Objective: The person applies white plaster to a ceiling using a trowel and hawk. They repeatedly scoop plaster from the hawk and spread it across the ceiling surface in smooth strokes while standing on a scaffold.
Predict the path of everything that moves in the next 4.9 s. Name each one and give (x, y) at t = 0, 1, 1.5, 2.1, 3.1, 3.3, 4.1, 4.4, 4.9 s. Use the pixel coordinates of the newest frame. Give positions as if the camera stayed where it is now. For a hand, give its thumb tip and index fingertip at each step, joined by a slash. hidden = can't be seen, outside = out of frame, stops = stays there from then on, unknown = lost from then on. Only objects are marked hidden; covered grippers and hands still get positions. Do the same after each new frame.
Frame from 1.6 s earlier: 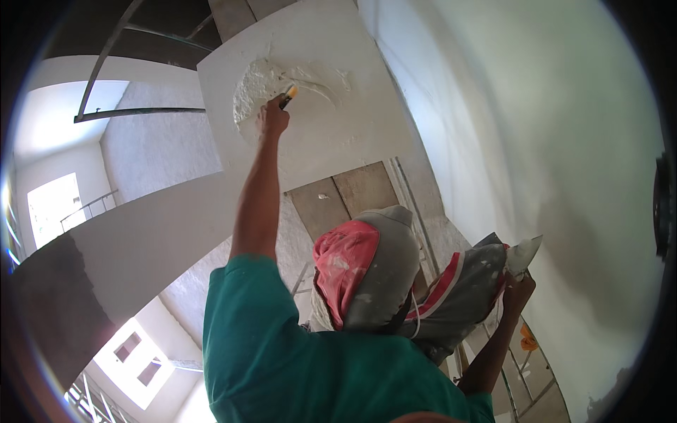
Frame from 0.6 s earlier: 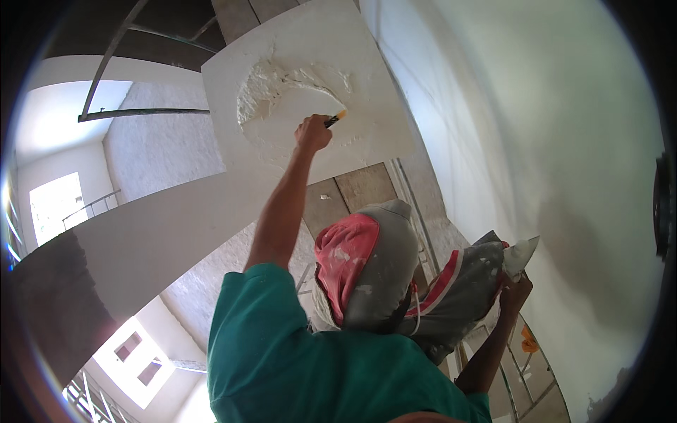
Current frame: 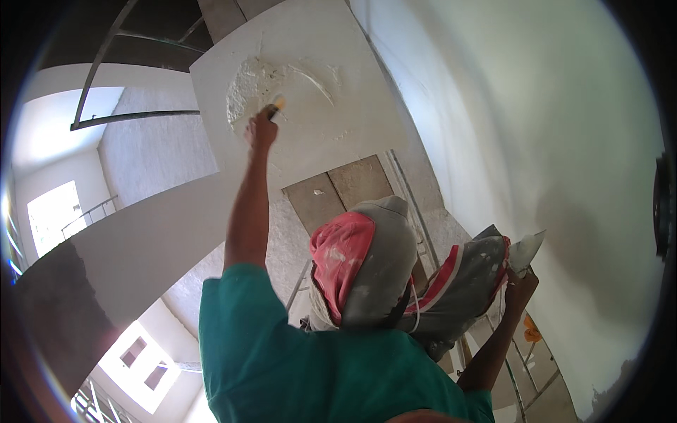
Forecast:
wide steel skimming trowel with orange and black grip: (272, 109) (323, 109) (269, 120) (331, 139) (340, 127) (315, 122) (331, 93) (284, 157) hidden
small triangular putty knife: (525, 253) (518, 237) (381, 126) (369, 114) (456, 163) (441, 152) (472, 120) (556, 316) hidden
left hand: (273, 128)/(276, 116) (312, 119)/(320, 108) (271, 137)/(261, 118) (330, 144)/(332, 120) (326, 134)/(335, 125) (306, 138)/(308, 133) (315, 113)/(330, 81) (260, 190)/(264, 167) unknown
right hand: (509, 272)/(512, 267) (505, 257)/(511, 250) (396, 151)/(403, 143) (395, 138)/(391, 125) (458, 189)/(462, 178) (445, 178)/(450, 167) (471, 175)/(477, 162) (520, 369)/(539, 347) unknown

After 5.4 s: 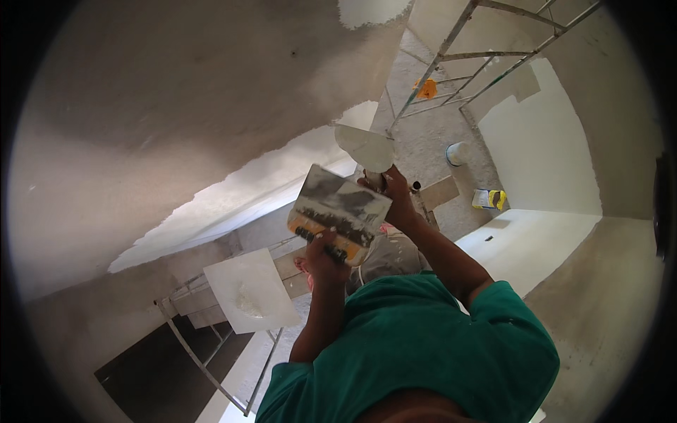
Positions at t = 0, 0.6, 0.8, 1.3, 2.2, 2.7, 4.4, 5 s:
wide steel skimming trowel with orange and black grip: (338, 214) (368, 195) (356, 189) (339, 184) hidden hidden hidden hidden
small triangular putty knife: (367, 150) (391, 164) (393, 178) (433, 188) (456, 185) (471, 189) (468, 184) (469, 190)
left hand: (329, 235)/(328, 209) (358, 218)/(362, 186) (348, 217)/(344, 191) (337, 205)/(323, 185) unknown
right hand: (360, 185)/(365, 157) (404, 175)/(402, 141) (420, 180)/(412, 154) (437, 211)/(445, 200) (460, 209)/(462, 192) (472, 211)/(474, 195) (474, 207)/(475, 191) (475, 212)/(477, 202)

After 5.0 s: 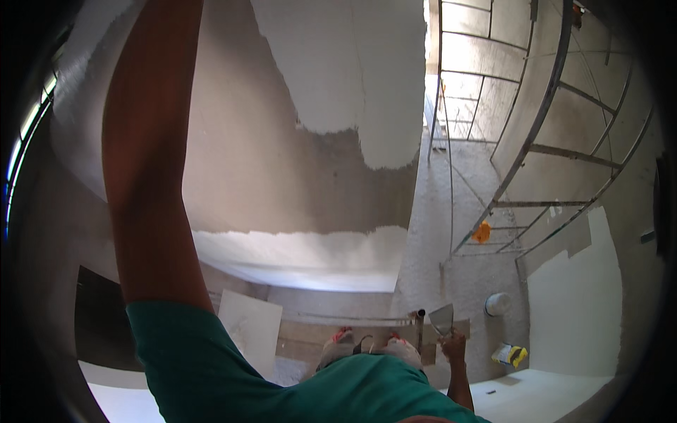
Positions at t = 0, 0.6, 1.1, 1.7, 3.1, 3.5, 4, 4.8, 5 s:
wide steel skimming trowel with orange and black grip: (317, 76) (343, 171) (315, 94) hidden outside (293, 36) (324, 120) hidden outside
small triangular putty knife: (443, 320) (455, 333) (447, 323) (439, 322) (452, 312) (450, 312) (453, 321) stops
left hand: outside (344, 182)/(360, 163) (310, 116)/(329, 82) outside outside unknown
right hand: (440, 340)/(447, 333) (453, 348)/(455, 340) (442, 341)/(452, 331) (438, 342)/(443, 335) (446, 334)/(453, 327) (442, 331)/(449, 321) (453, 340)/(456, 334) (445, 334)/(450, 323) (447, 336)/(455, 326)

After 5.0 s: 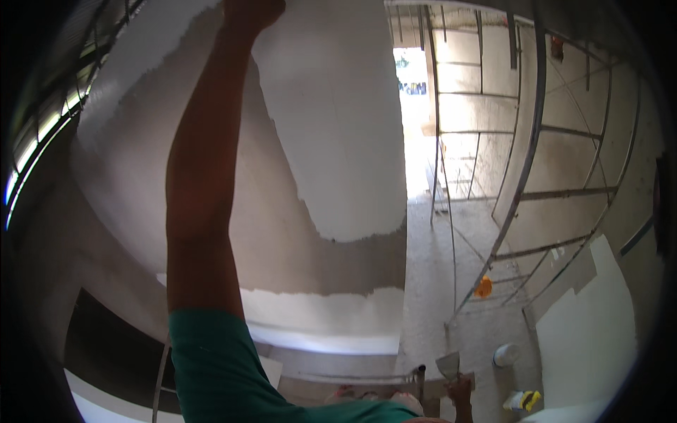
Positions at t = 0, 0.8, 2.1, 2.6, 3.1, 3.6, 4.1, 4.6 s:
wide steel skimming trowel with orange and black grip: (289, 33) (340, 245) (355, 181) outside outside (354, 33) (292, 58) (265, 30)
small triangular putty knife: (450, 367) (453, 373) (458, 369) (454, 374) (462, 374) (461, 374) (464, 371) (456, 368)
left hand: outside (337, 255)/(349, 237) (350, 188)/(368, 166) outside outside (340, 47)/(365, 21) (284, 81)/(305, 46) outside
right hand: (444, 386)/(451, 376) (449, 391)/(455, 385) (453, 389)/(459, 381) (448, 391)/(452, 386) (455, 392)/(458, 387) (454, 392)/(458, 387) (455, 390)/(465, 381) (451, 389)/(456, 381)

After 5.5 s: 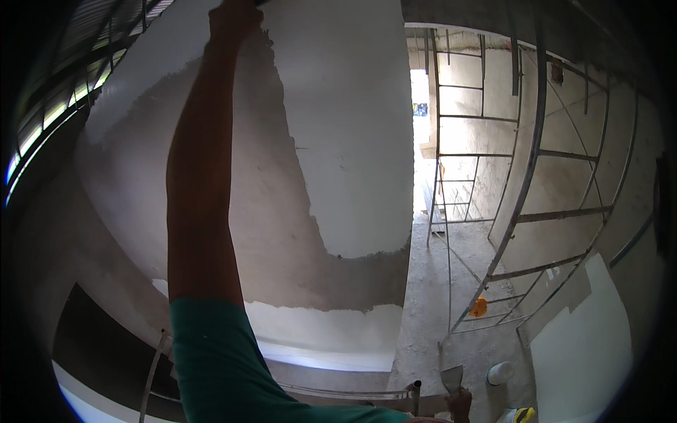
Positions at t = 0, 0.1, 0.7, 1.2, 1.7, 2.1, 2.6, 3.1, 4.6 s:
wide steel skimming trowel with orange and black grip: (252, 3) (260, 33) (322, 230) (335, 237) (346, 243) (354, 248) (349, 309) (343, 340) (305, 269)
small triangular putty knife: (453, 380) (449, 380) (449, 378) (446, 382) (438, 384) (433, 387) (434, 385) (380, 347) (407, 380)
left hand: (249, 4)/outside (244, 4)/outside (320, 234)/(333, 213) outside unknown
right hand: (445, 397)/(455, 389) (444, 398)/(452, 392) (448, 397)/(453, 389) (443, 399)/(448, 391) (435, 401)/(439, 395) (433, 401)/(434, 395) (432, 398)/(434, 391) (386, 363)/(389, 341) (405, 395)/(413, 388)

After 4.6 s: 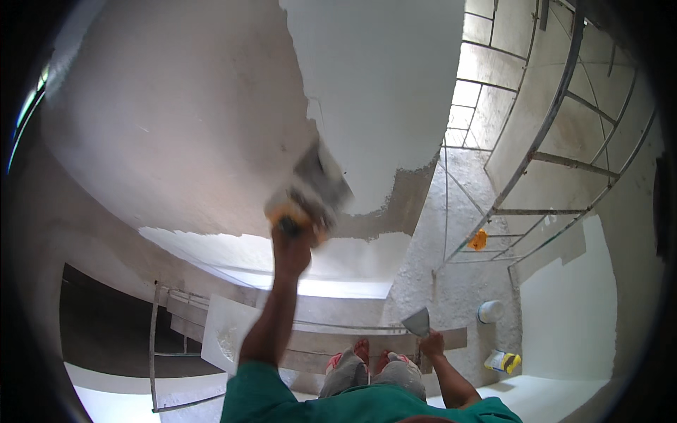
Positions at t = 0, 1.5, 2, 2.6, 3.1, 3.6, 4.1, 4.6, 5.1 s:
wide steel skimming trowel with orange and black grip: (310, 192) hidden hidden (354, 244) (343, 138) (350, 214) (352, 247) (353, 243) (354, 238)
small triangular putty knife: (418, 323) (435, 336) (426, 335) stops
right hand: (416, 339)/(424, 331) (429, 347)/(434, 344) (419, 344)/(426, 340) (420, 344)/(425, 340) (414, 337)/(422, 334) (417, 340)/(423, 338) stops

